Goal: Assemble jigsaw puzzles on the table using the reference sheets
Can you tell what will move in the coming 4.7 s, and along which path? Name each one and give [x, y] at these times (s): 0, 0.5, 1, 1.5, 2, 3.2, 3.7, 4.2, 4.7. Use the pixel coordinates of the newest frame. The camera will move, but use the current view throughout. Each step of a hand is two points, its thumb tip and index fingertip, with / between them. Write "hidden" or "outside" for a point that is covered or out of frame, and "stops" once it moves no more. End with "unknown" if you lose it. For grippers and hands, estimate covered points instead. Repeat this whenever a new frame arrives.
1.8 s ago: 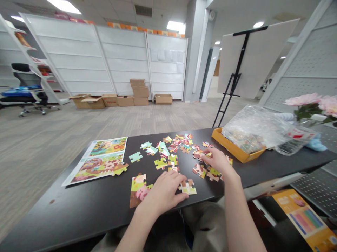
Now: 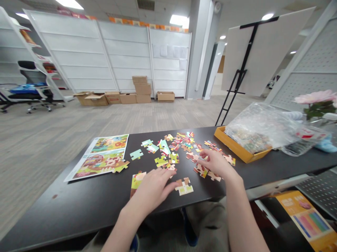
lime green puzzle piece: [161, 161] [161, 161] [161, 161] [161, 160] [162, 161] [169, 164] [126, 166] [124, 173] [122, 178]
pink and yellow puzzle piece: [170, 167] [170, 171] [169, 173] stops
left hand: [174, 184]/[174, 175] [162, 173]/[166, 172] [165, 175]/[167, 172] [160, 169]/[162, 169] [159, 166]/[159, 160] [163, 170]/[165, 156] [125, 168]/[122, 156] [120, 178]/[121, 163] [119, 184]/[120, 170]
right hand: [198, 160]/[199, 158] [196, 166]/[196, 164] [193, 167]/[193, 165] [192, 167]/[192, 165] [194, 160]/[196, 161] [181, 160]/[179, 159] [182, 159]/[181, 159] [178, 162]/[178, 163] [174, 161]/[179, 157]

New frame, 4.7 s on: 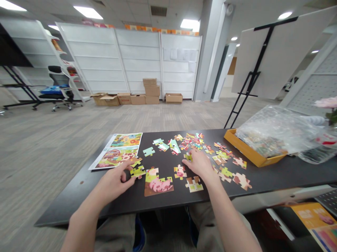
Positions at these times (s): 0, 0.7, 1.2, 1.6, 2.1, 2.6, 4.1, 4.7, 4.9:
lime green puzzle piece: [137, 172] [136, 178] stops
pink and yellow puzzle piece: [180, 172] [180, 172] [180, 172] [180, 172] [179, 172] [181, 172] [161, 160] stops
brown puzzle piece with green stripe: hidden hidden hidden hidden [191, 134] [192, 132] [177, 183] stops
left hand: [135, 176]/[135, 164] [132, 182]/[135, 171] [160, 172]/[162, 168] [170, 170]/[171, 167] [180, 176]/[178, 169] [184, 182]/[183, 167] [170, 195]/[169, 181] [172, 189]/[174, 184] [171, 188]/[172, 187]
right hand: [184, 160]/[189, 156] [193, 164]/[187, 156] [190, 164]/[185, 159] [195, 141]/[193, 142] [192, 138]/[191, 133] [191, 131]/[190, 128] [182, 182]/[179, 178] [183, 178]/[184, 176] [191, 182]/[189, 178]

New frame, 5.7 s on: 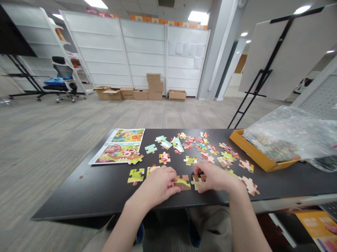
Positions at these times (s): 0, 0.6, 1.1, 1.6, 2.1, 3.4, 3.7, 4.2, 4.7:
brown puzzle piece with white fence: [199, 182] [196, 181] [194, 182] [194, 182] [205, 179] [209, 180] stops
light green puzzle piece with fence: [182, 136] [182, 136] [182, 136] [182, 136] [182, 136] [180, 136] [182, 136] [196, 172] [195, 184]
left hand: [179, 190]/[175, 186] [177, 191]/[175, 185] [177, 191]/[176, 185] [177, 190]/[175, 185] [178, 191]/[174, 186] [178, 180]/[177, 182] [177, 179]/[177, 181] [178, 177]/[177, 179] [180, 176]/[179, 178]
right hand: [201, 191]/[198, 178] [199, 190]/[194, 177] [197, 190]/[191, 178] [197, 190]/[192, 179] [208, 186]/[203, 176] [178, 139]/[181, 131] [177, 137]/[181, 134] [193, 167]/[194, 163] [196, 179]/[200, 176]

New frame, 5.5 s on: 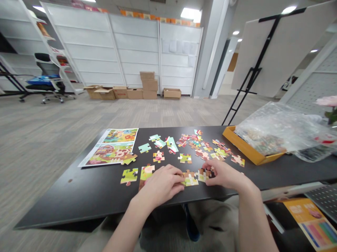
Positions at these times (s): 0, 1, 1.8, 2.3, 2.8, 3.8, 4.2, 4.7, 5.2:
pink and brown puzzle piece: [241, 178] [241, 178] [241, 178] [241, 178] [241, 178] [241, 178] [241, 178] [242, 174] [246, 166]
left hand: [184, 186]/[185, 185] [185, 187]/[184, 187] [185, 186]/[183, 186] [184, 186]/[182, 186] [184, 186]/[183, 187] [195, 187]/[195, 178] [200, 183]/[199, 178] [198, 184]/[198, 179] [197, 185]/[198, 179]
right hand: [208, 182]/[203, 172] [203, 174]/[202, 173] [201, 177]/[195, 173] [198, 177]/[195, 173] [197, 176]/[194, 174] [218, 154]/[217, 155] [234, 163]/[234, 163] [238, 181]/[236, 173] [240, 165]/[242, 164]

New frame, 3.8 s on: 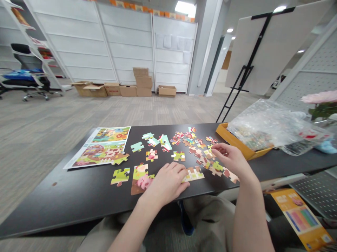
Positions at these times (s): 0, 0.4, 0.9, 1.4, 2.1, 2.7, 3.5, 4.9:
pink and brown puzzle piece: [231, 175] [231, 175] [234, 170] [237, 162] [238, 162] stops
green and peach puzzle piece: [216, 167] [216, 167] [216, 167] [216, 167] [225, 164] [206, 162] hidden hidden
joined puzzle section with pink pig: [142, 181] [142, 181] [142, 181] [142, 181] [142, 181] [142, 181] [134, 184] [132, 184]
left hand: [189, 184]/[188, 175] [193, 180]/[192, 175] [191, 182]/[192, 176] [191, 182]/[191, 176] [191, 183]/[192, 176] [191, 182]/[191, 176] [184, 180]/[184, 175] [183, 188]/[181, 177]
right hand: [211, 151]/[210, 151] [226, 159]/[226, 159] [230, 176]/[228, 168] [232, 161]/[234, 160] [221, 169]/[218, 163] [200, 164]/[201, 164] [200, 154]/[199, 156] [215, 149]/[214, 148]

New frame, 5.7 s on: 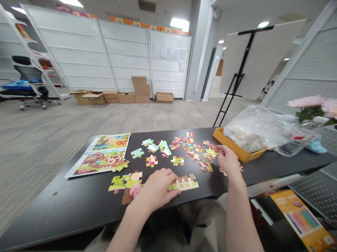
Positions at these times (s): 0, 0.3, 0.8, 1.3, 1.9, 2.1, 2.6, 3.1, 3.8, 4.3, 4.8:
green and white puzzle piece: [178, 161] [178, 161] [178, 161] [178, 161] [178, 161] [178, 161] [178, 161] [178, 161] [178, 160] [178, 161] [170, 163]
yellow-green patterned puzzle piece: [211, 153] [211, 153] [211, 151] [208, 150] [183, 154] [178, 157] [167, 148] [165, 158] [160, 159] [156, 161] [153, 159]
left hand: [178, 191]/[177, 184] [177, 190]/[176, 183] [177, 190]/[177, 183] [177, 191]/[176, 183] [175, 182]/[174, 178] [167, 171]/[167, 167] [170, 157]/[169, 149] [169, 163]/[166, 155] [159, 163]/[158, 155] [155, 164]/[153, 159] [154, 162]/[150, 158]
right hand: [221, 151]/[215, 148] [218, 150]/[216, 149] [209, 153]/[213, 150] [206, 154]/[208, 147] [184, 156]/[184, 153] [180, 160]/[181, 156] [169, 152]/[173, 149] [172, 157]/[175, 157] [182, 164]/[181, 159] [181, 165]/[180, 159] [175, 165]/[173, 162]

